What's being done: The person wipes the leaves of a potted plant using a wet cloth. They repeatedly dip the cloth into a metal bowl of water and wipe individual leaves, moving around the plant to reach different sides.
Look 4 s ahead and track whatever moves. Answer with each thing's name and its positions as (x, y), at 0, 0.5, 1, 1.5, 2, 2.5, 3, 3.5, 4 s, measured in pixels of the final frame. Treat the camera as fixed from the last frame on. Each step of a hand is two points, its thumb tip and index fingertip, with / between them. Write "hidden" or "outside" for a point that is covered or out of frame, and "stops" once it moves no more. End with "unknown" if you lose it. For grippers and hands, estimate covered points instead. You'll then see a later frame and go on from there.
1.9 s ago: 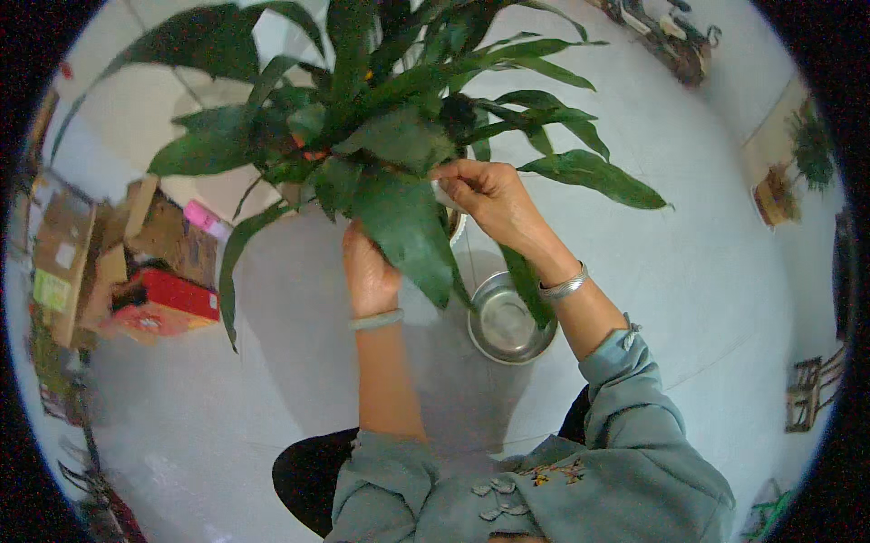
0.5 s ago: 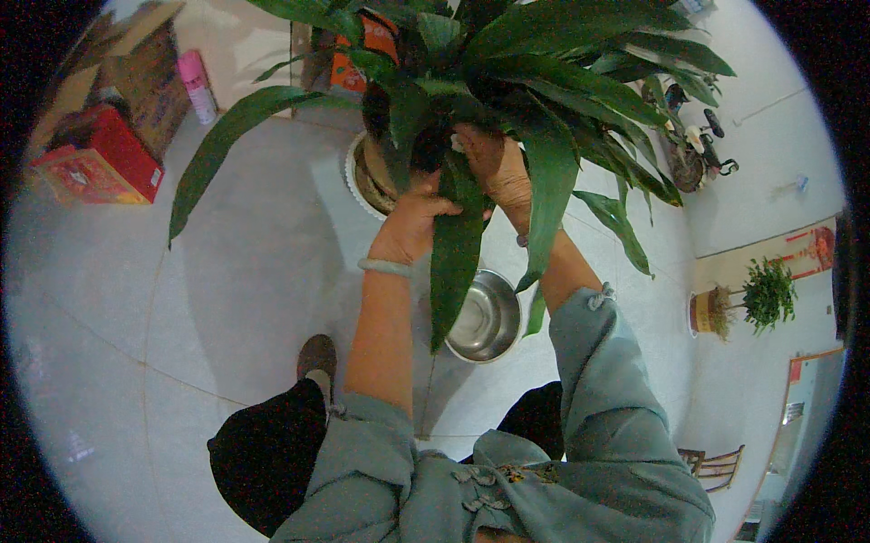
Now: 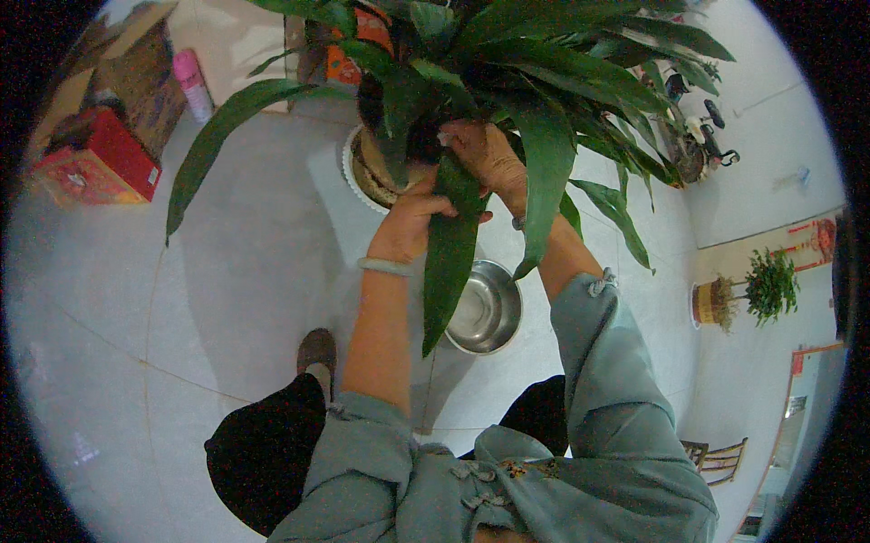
small white cloth: (444, 138) (448, 177) (452, 229) (447, 149) (437, 196) (422, 268) (458, 217) (424, 277) (469, 307)
left hand: (454, 205)/(471, 162) (408, 153)/(436, 139) (449, 170)/(457, 152) (456, 191)/(461, 162) (420, 162)/(429, 152) (389, 195)/(418, 198) (428, 241)/(434, 217) (397, 209)/(432, 205) (448, 245)/(469, 217)
right hand: (452, 137)/(444, 124) (459, 180)/(450, 168) (466, 228)/(458, 213) (453, 151)/(447, 147) (458, 184)/(448, 173) (433, 296)/(425, 274) (477, 229)/(468, 208) (435, 282)/(426, 275) (468, 301)/(467, 295)

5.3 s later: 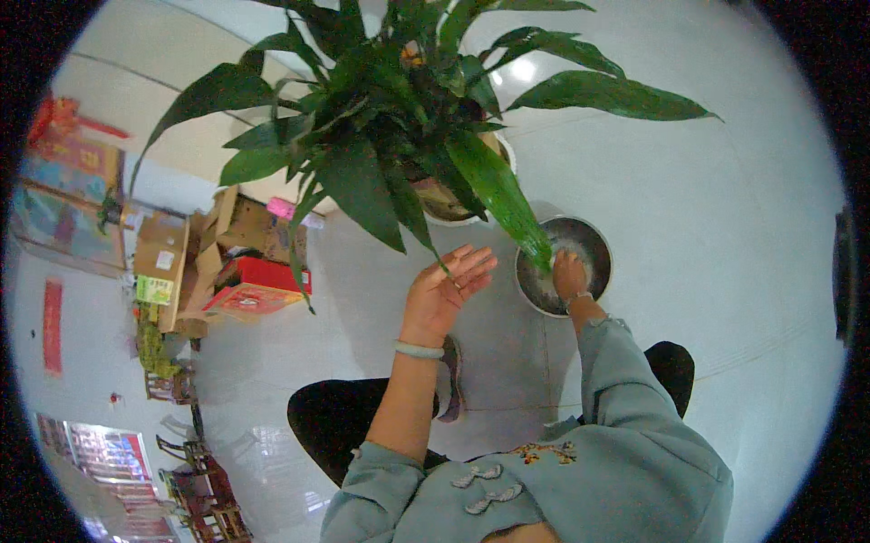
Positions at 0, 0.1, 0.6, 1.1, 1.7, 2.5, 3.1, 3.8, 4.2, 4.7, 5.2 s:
small white cloth: (563, 258) (551, 265) (577, 263) (573, 278) (542, 246) (421, 140) (433, 209) (412, 136) (413, 121) (404, 136) (402, 138)
left hand: (451, 260)/(470, 249) (434, 257)/(456, 247) (378, 202)/(386, 202) (367, 189)/(389, 185) (351, 176)/(372, 167) (358, 158)/(368, 145) (373, 166)/(390, 154) (406, 181)/(405, 154) (401, 192)/(401, 161) (388, 187)/(397, 179) (351, 174)/(384, 154)
right hand: (557, 265)/(563, 255) (547, 283)/(550, 270) (576, 267)/(582, 267) (573, 271)/(576, 263) (585, 265)/(587, 268) (412, 125)/(412, 125) (422, 194)/(426, 192) (407, 135)/(409, 123) (413, 121)/(415, 112) (403, 138)/(400, 137) (401, 142)/(404, 138)

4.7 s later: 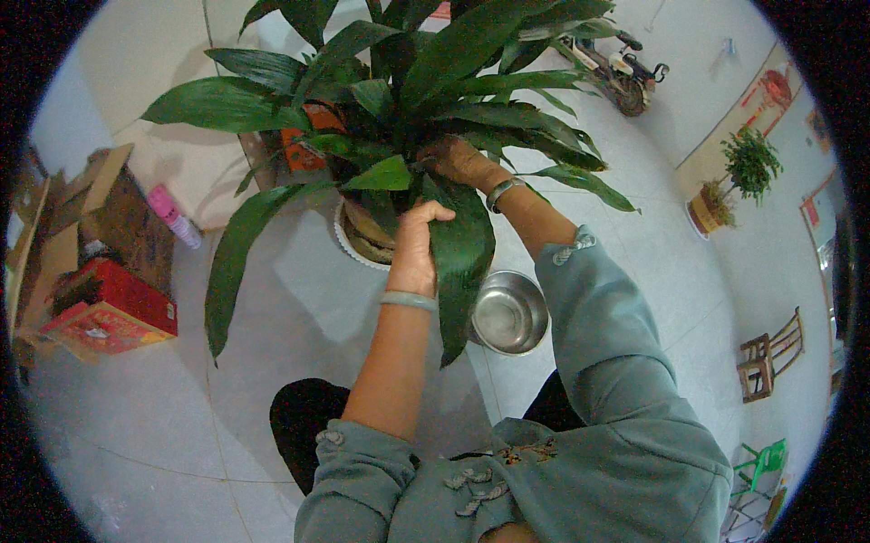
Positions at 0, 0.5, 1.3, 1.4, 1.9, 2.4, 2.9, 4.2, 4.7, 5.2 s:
small white cloth: (421, 162) (431, 163) (447, 243) (449, 257) (437, 177) (431, 203) (456, 184) (482, 213) (533, 257) (480, 181)
left hand: (445, 211)/(452, 205) (403, 178)/(439, 173) (405, 181)/(420, 173) (428, 186)/(450, 175) (444, 216)/(436, 188) (437, 205)/(442, 194) (443, 201)/(434, 188) (461, 191)/(462, 183) (473, 202)/(463, 194) (459, 180)/(469, 175)
right hand: (422, 163)/(411, 161) (433, 167)/(427, 163) (458, 253)/(447, 248) (458, 266)/(446, 261) (438, 166)/(435, 160) (435, 197)/(437, 189) (463, 174)/(461, 168) (484, 197)/(478, 192) (540, 244)/(532, 236) (486, 174)/(480, 168)

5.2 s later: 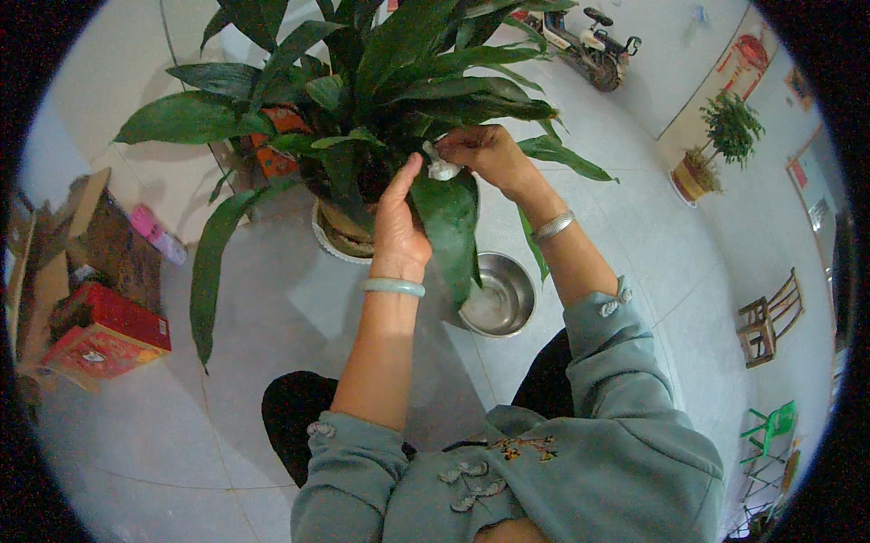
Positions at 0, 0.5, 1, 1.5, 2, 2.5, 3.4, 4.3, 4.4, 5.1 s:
small white cloth: (440, 163) (470, 215) (464, 160) (498, 232) (497, 181) (555, 216) (510, 204) (423, 174) (414, 175) (383, 183)
left hand: (417, 164)/(428, 157) (426, 167)/(441, 161) (445, 193)/(438, 170) (447, 188)/(443, 179) (476, 181)/(485, 173) (469, 182)/(484, 173) (399, 172)/(415, 173) (377, 175)/(396, 176) (377, 188)/(397, 185) (343, 177)/(383, 178)
right hand: (445, 155)/(440, 149) (480, 205)/(470, 196) (471, 144)/(465, 138) (503, 219)/(493, 212) (506, 168)/(500, 160) (563, 202)/(555, 194) (527, 197)/(517, 181) (440, 163)/(436, 156) (429, 163)/(426, 157) (384, 168)/(384, 170)

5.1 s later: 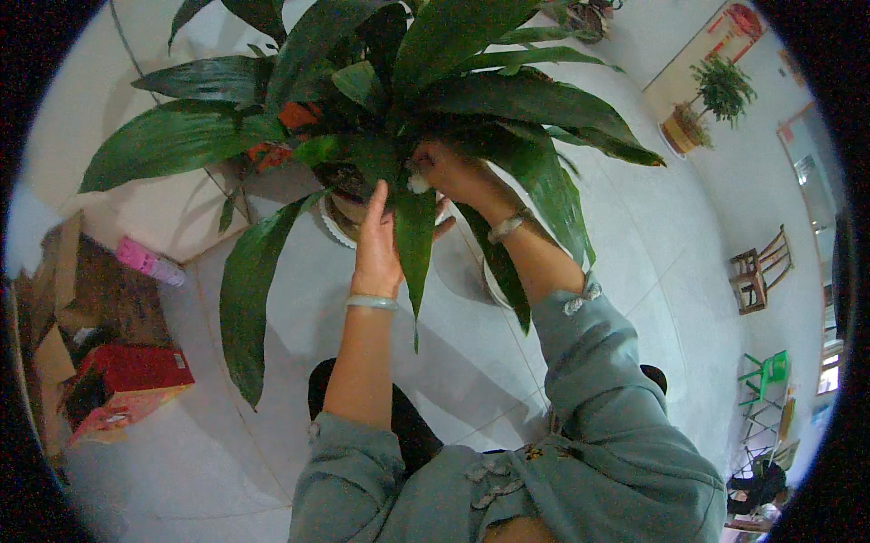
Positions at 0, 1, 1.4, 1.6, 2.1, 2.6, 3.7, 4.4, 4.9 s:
small white cloth: (417, 178) (417, 209) (425, 322) (433, 237) (482, 287) (494, 278) (480, 278) (496, 275) (497, 277)
left hand: (384, 183)/(426, 178) (405, 199)/(418, 186) (411, 192)/(433, 177) (414, 200)/(426, 187) (392, 197)/(418, 188) (444, 246)/(470, 251) (473, 258)/(492, 268) (487, 256)/(508, 262) (433, 239)/(447, 240)
right hand: (418, 163)/(415, 163) (430, 198)/(421, 186) (431, 305)/(418, 295) (444, 237)/(435, 225) (479, 279)/(475, 274) (502, 286)/(504, 278) (484, 284)/(490, 271) (502, 259)/(498, 258) (494, 261)/(495, 267)

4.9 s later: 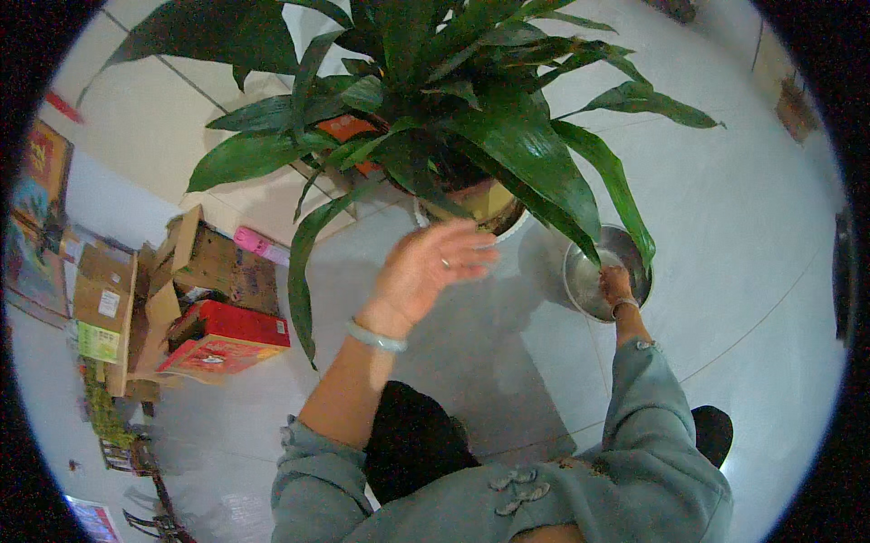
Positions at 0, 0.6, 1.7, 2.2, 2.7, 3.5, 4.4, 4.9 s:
small white cloth: (602, 285) (602, 272) (455, 206) (445, 169) (435, 185) (420, 212) (405, 237) (414, 176)
left hand: (445, 223)/(472, 225) (384, 140)/(385, 150) (407, 169)/(424, 154) (412, 148)/(435, 144) (412, 154)/(445, 151) (404, 154)/(423, 141) (377, 146)/(430, 145) (367, 154)/(421, 156)
right hand: (600, 267)/(601, 274) (595, 260)/(595, 271) (448, 198)/(452, 202) (444, 165)/(448, 158) (439, 130)/(446, 129) (423, 219)/(426, 206) (407, 251)/(404, 235) (417, 181)/(416, 171)

